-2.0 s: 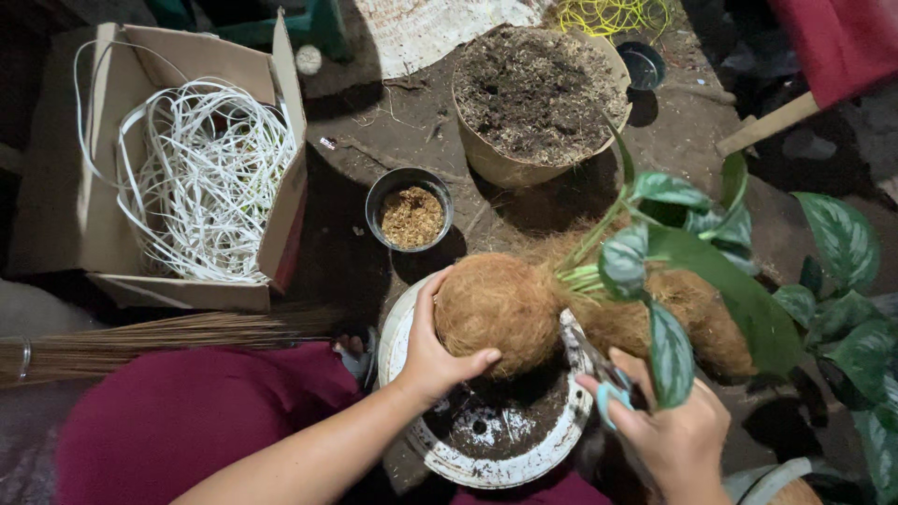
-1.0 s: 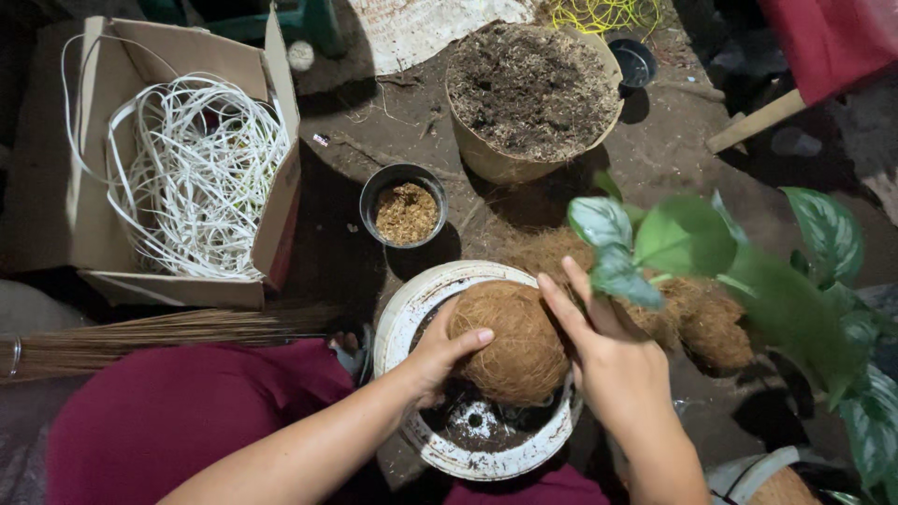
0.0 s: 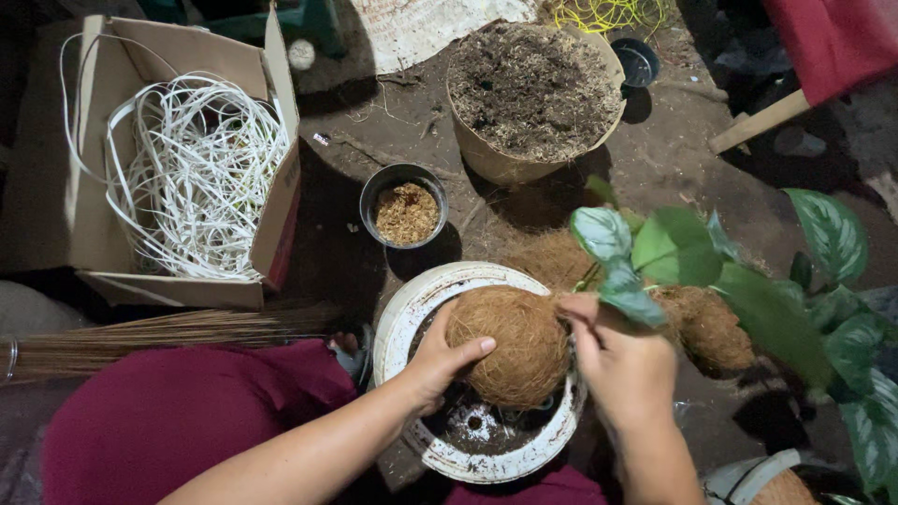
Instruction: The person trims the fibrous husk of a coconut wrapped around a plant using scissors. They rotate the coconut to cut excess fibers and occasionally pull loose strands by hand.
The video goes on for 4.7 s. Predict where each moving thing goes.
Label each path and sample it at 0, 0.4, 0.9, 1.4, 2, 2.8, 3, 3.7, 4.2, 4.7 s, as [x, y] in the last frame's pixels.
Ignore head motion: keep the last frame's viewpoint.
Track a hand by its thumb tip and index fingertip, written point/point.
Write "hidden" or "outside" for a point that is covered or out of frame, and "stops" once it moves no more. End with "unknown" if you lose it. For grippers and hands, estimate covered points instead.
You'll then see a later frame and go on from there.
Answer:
leafy plant in coconut fiber ball: [508, 345] [510, 332] [521, 316] [499, 314] [485, 294] [489, 301] [493, 310] [498, 342] stops
scissors with light blue handles: [541, 398] [541, 398] [541, 398] [548, 389] [542, 377] [572, 421] [611, 385] [593, 341] [590, 349] [587, 353]
left hand: [490, 344]/[476, 299] [460, 312]/[476, 300] [449, 284]/[497, 293] [455, 305]/[468, 280] [434, 286]/[464, 270] [438, 291]/[462, 271] [440, 294]/[475, 287] [445, 302]/[489, 309] stops
right hand: [574, 319]/[568, 303] [600, 360]/[622, 313] [541, 334]/[563, 292] [557, 397]/[575, 366] [602, 347]/[617, 347] [580, 445]/[587, 400] [588, 410]/[613, 368] [591, 368]/[620, 324] [583, 376]/[614, 333] [590, 381]/[614, 335]

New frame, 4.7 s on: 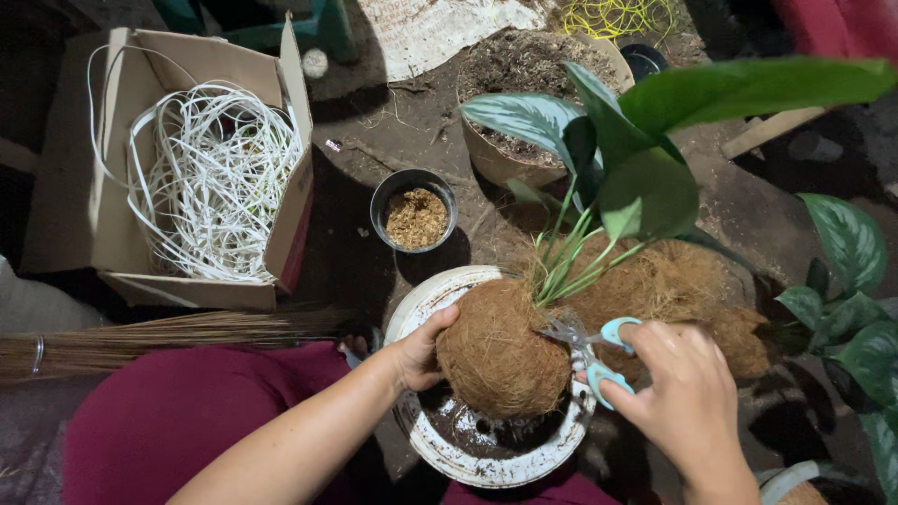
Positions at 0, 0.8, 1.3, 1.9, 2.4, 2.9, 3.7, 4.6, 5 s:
scissors with light blue handles: [593, 351] [611, 363] [605, 358] [593, 357] [604, 363] [592, 360] [583, 363] [585, 353] [583, 361]
left hand: [451, 304]/[494, 312] [459, 313]/[498, 316] [459, 312]/[497, 310] [464, 317]/[499, 299] [465, 316]/[495, 302] [472, 329]/[489, 288] [480, 334]/[486, 289] [482, 333]/[480, 283] [489, 338]/[481, 280]
right hand: [597, 380]/[622, 334] [609, 397]/[646, 349] [597, 394]/[639, 348] [595, 388]/[630, 352] [595, 391]/[635, 354] [593, 383]/[623, 367] [557, 389]/[613, 394] [585, 380]/[619, 378] [563, 383]/[613, 378]

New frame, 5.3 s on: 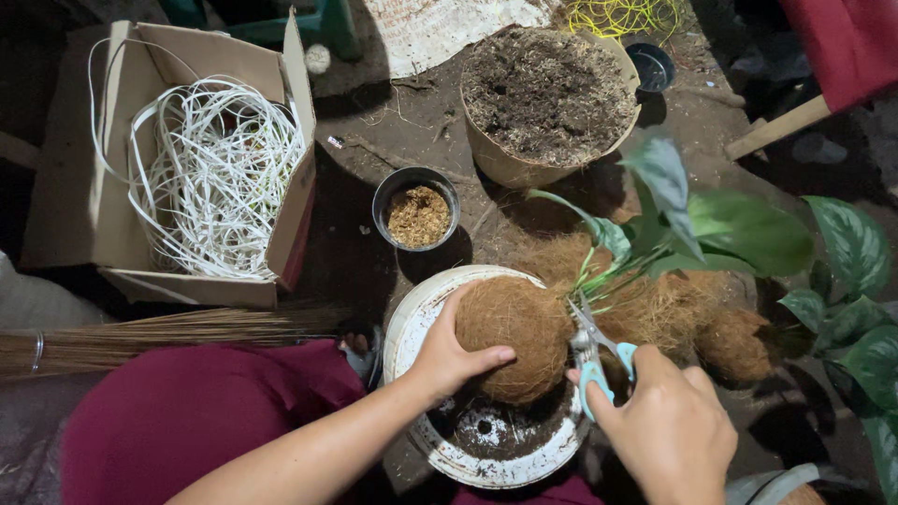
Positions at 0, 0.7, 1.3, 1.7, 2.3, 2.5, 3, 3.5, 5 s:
leafy plant in coconut fiber ball: [515, 338] [512, 335] [512, 334] [524, 337] [528, 337] [532, 334] [538, 332] [539, 338] [538, 343]
scissors with light blue handles: [593, 351] [589, 352] [582, 355] [582, 361] [594, 344] [592, 350] [596, 331] [608, 332] [609, 340]
left hand: [511, 356]/[483, 283] [513, 354]/[482, 284] [518, 358]/[465, 286] [507, 343]/[464, 304] [532, 360]/[508, 279] [539, 355]/[511, 279] [556, 352]/[522, 276] [551, 362]/[531, 279] [542, 374]/[532, 287]
right hand: [578, 378]/[635, 380] [581, 384]/[632, 379] [561, 368]/[589, 356] [562, 357]/[572, 330] [569, 371]/[603, 338] [577, 377]/[621, 365] [580, 355]/[620, 348] [598, 354]/[627, 347] [609, 361]/[637, 355]

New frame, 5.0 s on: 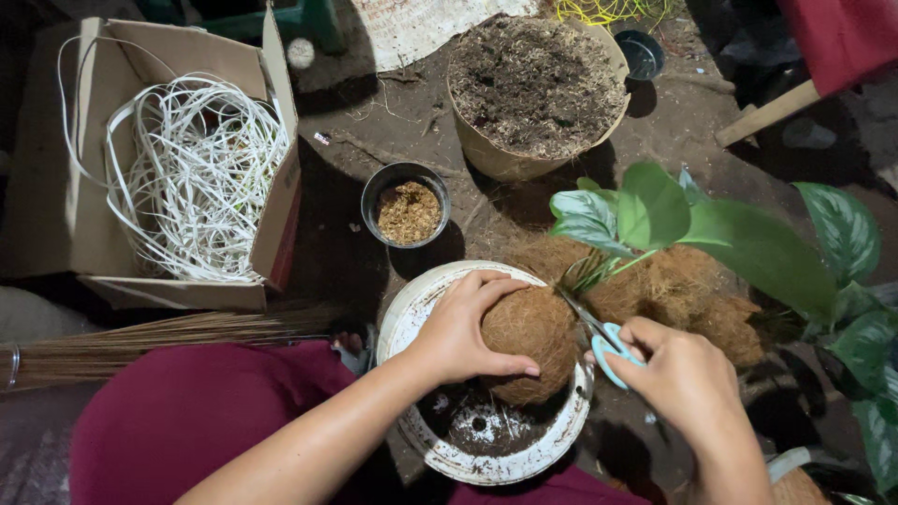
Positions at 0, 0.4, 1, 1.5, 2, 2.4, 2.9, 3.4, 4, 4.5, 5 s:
leafy plant in coconut fiber ball: [529, 342] [506, 322] [499, 318] [504, 332] [489, 337] [482, 342] [481, 347] [481, 348] [481, 350] [465, 349] [460, 351]
scissors with light blue handles: [600, 337] [554, 361] [560, 348] [568, 369] [581, 349] [564, 356] [563, 359] [558, 365] [557, 361] [552, 335] [536, 317]
left hand: [533, 374]/[522, 285] [482, 325]/[487, 265] [500, 344]/[452, 256] [504, 367]/[484, 276] [477, 357]/[492, 271] [493, 336]/[497, 278] [506, 306]/[482, 281] [496, 294]/[478, 288] [507, 316]/[495, 290] [488, 303]/[479, 291] [482, 308]/[479, 295]
right hand: [601, 358]/[629, 350] [533, 383]/[564, 352] [533, 361]/[571, 332] [545, 383]/[569, 349] [565, 378]/[609, 337] [550, 383]/[590, 341] [549, 388]/[587, 353] [543, 391]/[576, 354] [544, 387]/[579, 350] [540, 367]/[572, 321] [537, 339]/[555, 293]

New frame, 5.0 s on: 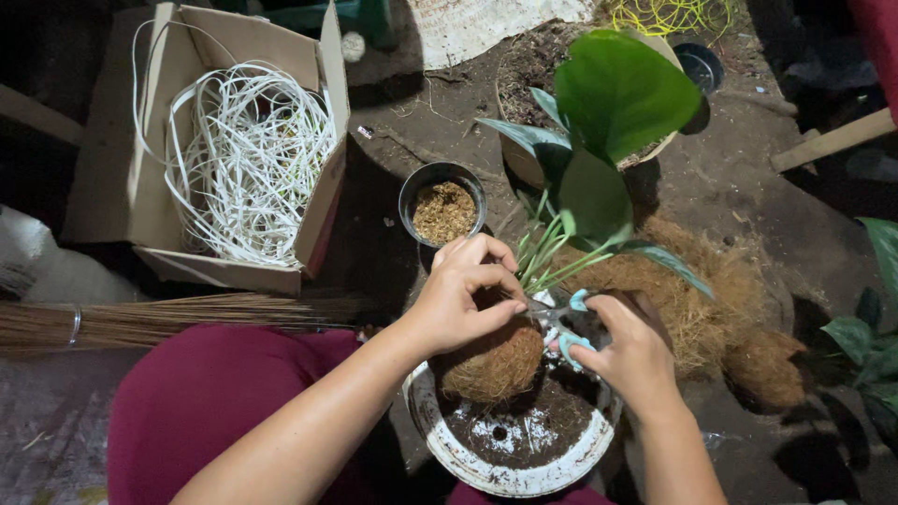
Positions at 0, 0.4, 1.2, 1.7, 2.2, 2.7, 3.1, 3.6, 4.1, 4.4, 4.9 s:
leafy plant in coconut fiber ball: [492, 352] [493, 346] [498, 349] [497, 347] [497, 332] [513, 322] [524, 333] [521, 336] [520, 340] stops
scissors with light blue handles: [568, 325] [565, 322] [566, 339] [571, 363] [547, 360] [563, 367] [613, 375] [613, 360] [611, 364] [603, 360] [604, 359]
left hand: [518, 311]/[515, 298] [476, 256]/[479, 251] [498, 261]/[491, 262] [487, 256]/[487, 263] [446, 306]/[429, 283] [532, 393]/[494, 275] [504, 361]/[505, 272] [482, 351]/[509, 273] [481, 357]/[511, 276] [485, 362]/[512, 279] [488, 370]/[515, 282]
right hand: [568, 347]/[590, 302] [570, 345]/[588, 305] [553, 374]/[592, 327] [552, 381]/[587, 355] [502, 376]/[561, 330] [535, 364]/[569, 337] [578, 388]/[612, 350] [591, 388]/[642, 368] [587, 390]/[623, 357] [585, 388]/[626, 345] [581, 388]/[626, 369]

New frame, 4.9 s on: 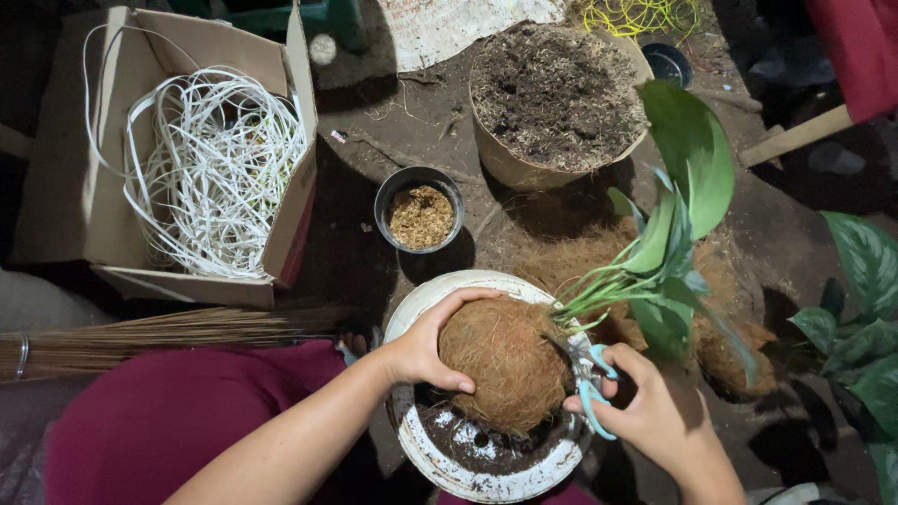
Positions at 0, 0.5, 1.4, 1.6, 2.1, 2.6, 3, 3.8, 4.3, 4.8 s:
leafy plant in coconut fiber ball: [505, 362] [501, 359] [512, 353] [528, 347] [516, 339] [508, 356] [505, 355] [506, 356] [505, 356] [505, 349]
scissors with light blue handles: [588, 372] [589, 376] [587, 380] [599, 376] [579, 384] [609, 373] [594, 364] [596, 363] [604, 371] [603, 371]
left hand: [471, 390]/[497, 295] [471, 390]/[495, 293] [459, 356]/[495, 282] [468, 339]/[497, 286] [478, 338]/[487, 281] [454, 341]/[487, 292] [447, 336]/[486, 291] [452, 338]/[484, 291] [464, 356]/[495, 287] [466, 361]/[490, 282]
right hand: [566, 403]/[610, 381] [568, 396]/[604, 378] [543, 405]/[581, 329] [559, 417]/[585, 328] [540, 396]/[589, 338] [588, 392]/[629, 350] [582, 391]/[626, 339] [582, 393]/[624, 335] [583, 395]/[631, 356] [591, 392]/[633, 367]

